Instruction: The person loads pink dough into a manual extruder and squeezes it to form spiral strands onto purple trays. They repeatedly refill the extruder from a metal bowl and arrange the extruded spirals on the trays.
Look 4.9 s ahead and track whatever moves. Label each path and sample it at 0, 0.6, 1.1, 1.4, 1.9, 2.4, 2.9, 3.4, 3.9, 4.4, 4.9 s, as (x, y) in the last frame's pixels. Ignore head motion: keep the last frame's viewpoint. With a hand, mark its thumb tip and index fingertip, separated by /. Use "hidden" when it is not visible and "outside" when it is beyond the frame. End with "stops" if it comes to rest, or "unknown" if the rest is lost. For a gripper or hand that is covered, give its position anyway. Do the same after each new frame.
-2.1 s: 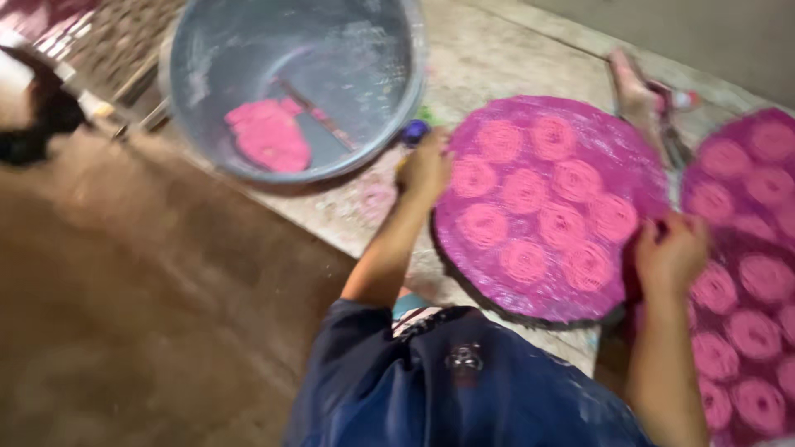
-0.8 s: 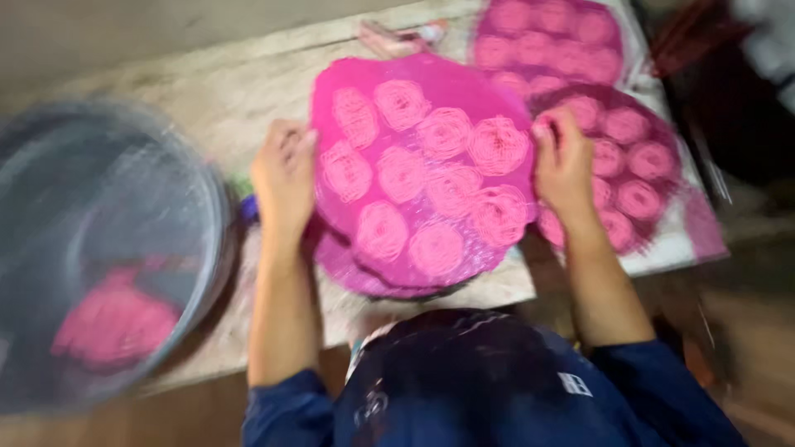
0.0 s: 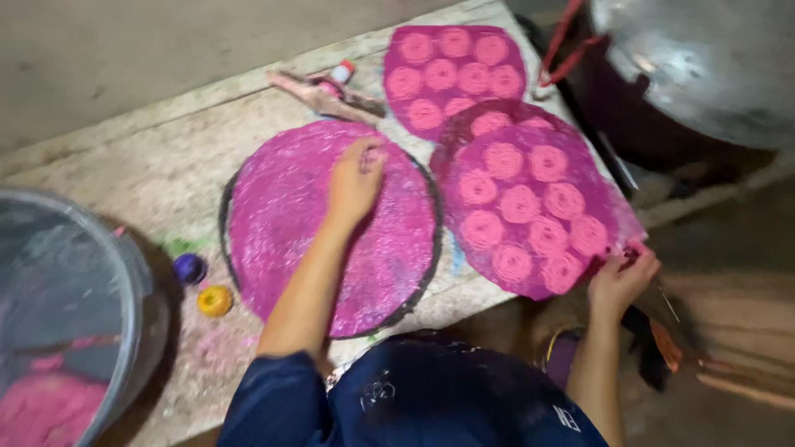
wooden hand-press dough extruder: (325, 96) (340, 99) (355, 55) (302, 245) (293, 257) (284, 256) (288, 247) (291, 223) (266, 211) outside (68, 439)
left hand: (381, 162)/(377, 146) (305, 366)/(290, 354) (274, 315)/(266, 297) (151, 233)/(192, 185) (168, 253)/(196, 258) (156, 256)/(187, 258) (169, 244)/(195, 248) (260, 235)/(277, 222) (229, 302)/(204, 272) outside outside
right hand: (617, 248)/(626, 240) (369, 104)/(370, 85) (365, 76)/(372, 71) (368, 245)/(373, 266) (328, 251)/(359, 267) (322, 245)/(359, 261) (321, 235)/(362, 252) (327, 217)/(348, 224) (309, 233)/(316, 220) outside/(220, 404) (127, 297)/(104, 309)

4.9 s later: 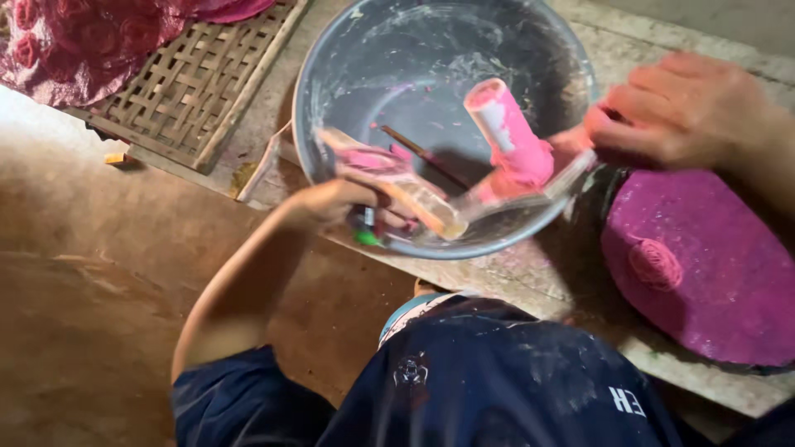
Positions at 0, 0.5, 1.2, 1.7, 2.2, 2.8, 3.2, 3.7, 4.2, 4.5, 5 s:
wooden hand-press dough extruder: (453, 186) (329, 131) (359, 238) (351, 170) (352, 171) (432, 167) (395, 155) (392, 157) (373, 122) (379, 110) (400, 118)
thin wooden spatula stick: (422, 154) (437, 166) (472, 163) (443, 183) (466, 173) (507, 154) (470, 160) (474, 133) (475, 137) (436, 152) (409, 197)
lump of pink dough: (379, 168) (379, 168) (379, 168) (439, 212) (435, 205) (438, 223) stops
left hand: (375, 171)/(388, 149) (353, 144)/(345, 131) (383, 205)/(370, 190) (381, 179)/(375, 164) (389, 174)/(382, 158) (442, 190)/(429, 143) (423, 178)/(413, 149) (402, 156)/(382, 108) (398, 139)/(385, 102) (390, 131)/(372, 98) (399, 169)/(404, 148)
right hand: (612, 126)/(601, 122) (454, 187)/(459, 166) (501, 175)/(496, 163) (460, 185)/(466, 187) (475, 233)/(472, 233) (543, 162)/(530, 155) (532, 165)/(517, 153) (572, 164)/(553, 155) (508, 161)/(482, 139) (451, 177)/(443, 139) (472, 170)/(463, 138)

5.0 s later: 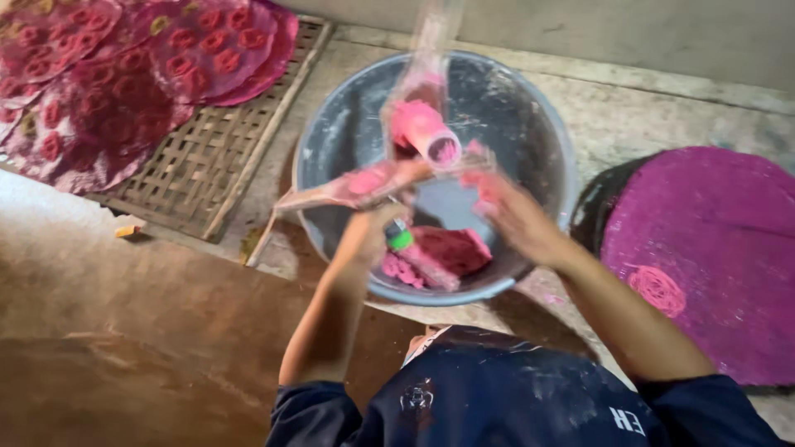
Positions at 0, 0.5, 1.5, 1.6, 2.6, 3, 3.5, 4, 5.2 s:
wooden hand-press dough extruder: (397, 168) (595, 278) (788, 273) (772, 268) (788, 294) (775, 303) (759, 287) (672, 272) (660, 226)
round glossy purple sheet: (714, 261) (714, 261) (649, 253) (658, 242) (696, 232) (700, 231) (699, 225) stops
left hand: (402, 214)/(404, 194) (582, 330)/(588, 281) (559, 232)/(536, 206) (561, 234)/(538, 205) (587, 289)/(615, 269) (568, 299)/(591, 284) (567, 277)/(581, 280) (614, 187)/(639, 177) (591, 144)/(608, 149)
right hand: (470, 209)/(457, 180) (661, 314)/(678, 268) (774, 346)/(739, 302) (771, 340)/(739, 302) (768, 372)/(749, 324) (754, 382)/(737, 338) (772, 360)/(714, 321) (733, 330)/(694, 359) (706, 265)/(690, 311)

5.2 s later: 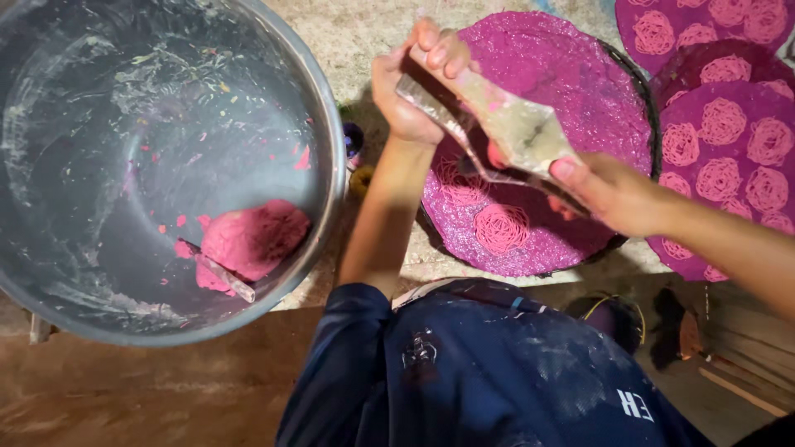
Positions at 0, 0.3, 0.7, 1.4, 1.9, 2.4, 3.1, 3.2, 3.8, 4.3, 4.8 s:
wooden hand-press dough extruder: (509, 137) (519, 132) (511, 121) (564, 107) (510, 121) (493, 86) (488, 84) (502, 72) (505, 52) (536, 45) (528, 27)
left hand: (400, 53)/(422, 55) (414, 60)/(437, 55) (437, 112)/(465, 118) (434, 175)/(444, 158) (382, 19)/(430, 32) (362, 6)/(398, 28) outside/(390, 22) outside/(401, 16) (421, 80)/(418, 59) outside outside
right hand: (564, 166)/(561, 209) (573, 157)/(585, 201) (563, 148)/(559, 174) (618, 144)/(569, 160) (568, 130)/(549, 179) (533, 105)/(546, 147) (538, 96)/(542, 135) (548, 86)/(559, 126) (554, 70)/(546, 93) (580, 51)/(575, 108) (571, 42)/(567, 73)

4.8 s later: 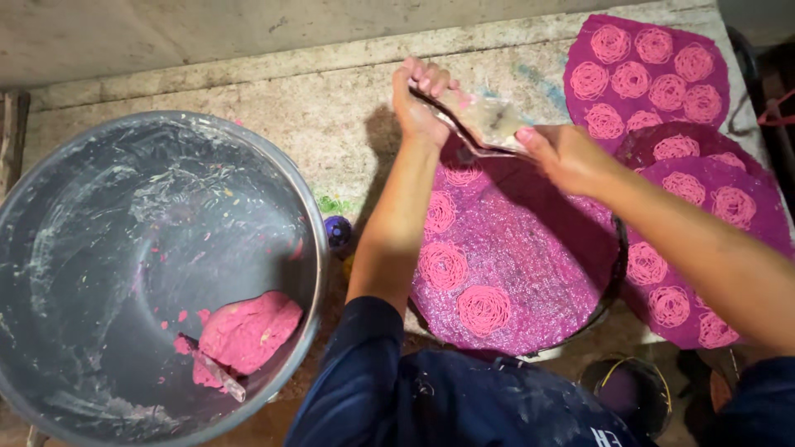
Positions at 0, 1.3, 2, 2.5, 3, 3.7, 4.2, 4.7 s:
wooden hand-press dough extruder: (487, 124) (507, 99) (380, 335) (205, 443) (140, 369) (109, 398) (65, 396) (204, 363)
thin wooden spatula stick: (215, 370) (215, 370) (215, 370) (215, 370) (215, 370) (319, 384) (313, 412) hidden
lump of pink dough: (247, 334) (247, 334) (247, 334) (247, 334) (247, 334) (294, 367) outside outside
left hand: (406, 64)/(415, 83) (439, 101)/(458, 112) (351, 303)/(352, 270) (165, 443)/(168, 409) (188, 407)/(173, 377) (160, 399)/(115, 390) (108, 387)/(36, 374) (229, 379)/(199, 344)
right hand: (523, 134)/(529, 155) (544, 117)/(545, 128) (455, 396)/(440, 293) outside/(344, 411) (287, 345)/(266, 321) (355, 372)/(358, 360) (363, 380)/(355, 361) (249, 373)/(256, 357)

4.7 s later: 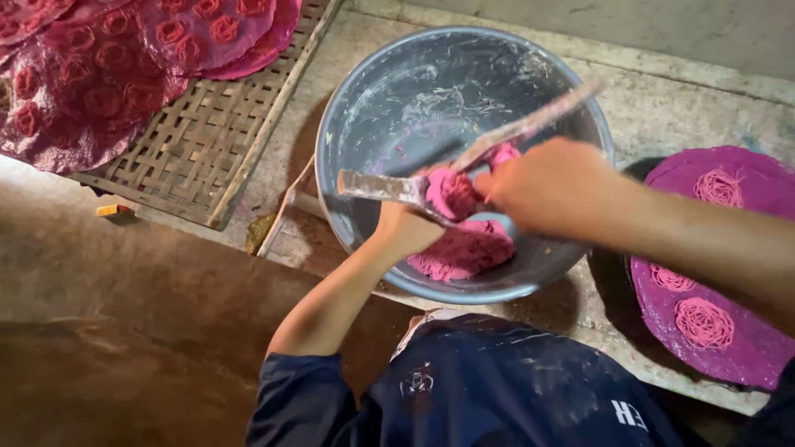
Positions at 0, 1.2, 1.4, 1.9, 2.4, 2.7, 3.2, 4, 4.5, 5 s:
wooden hand-press dough extruder: (450, 186) (381, 155) (387, 142) (394, 140) (435, 180) (420, 180) (385, 163) (529, 204) (617, 293) (753, 275)
thin wooden spatula stick: hidden (476, 159) (440, 188) (452, 189) (504, 174) (504, 181) (485, 175) (454, 196) (437, 207) (437, 207)
left hand: (463, 207)/(451, 172) (404, 170)/(391, 148) (396, 154)/(369, 116) (397, 146)/(368, 101) (454, 209)/(440, 155) (439, 196)/(429, 160) (410, 175)/(392, 147) (496, 261)/(516, 246) (642, 306)/(656, 284) (663, 256)/(708, 226)
right hand: (514, 194)/(511, 191) (538, 186)/(504, 156) (467, 216)/(453, 177) (472, 210)/(461, 178) (478, 196)/(469, 184) (564, 185)/(552, 177) (520, 196)/(505, 164) (660, 167)/(569, 114) (670, 338)/(668, 298) (785, 379)/(713, 315)

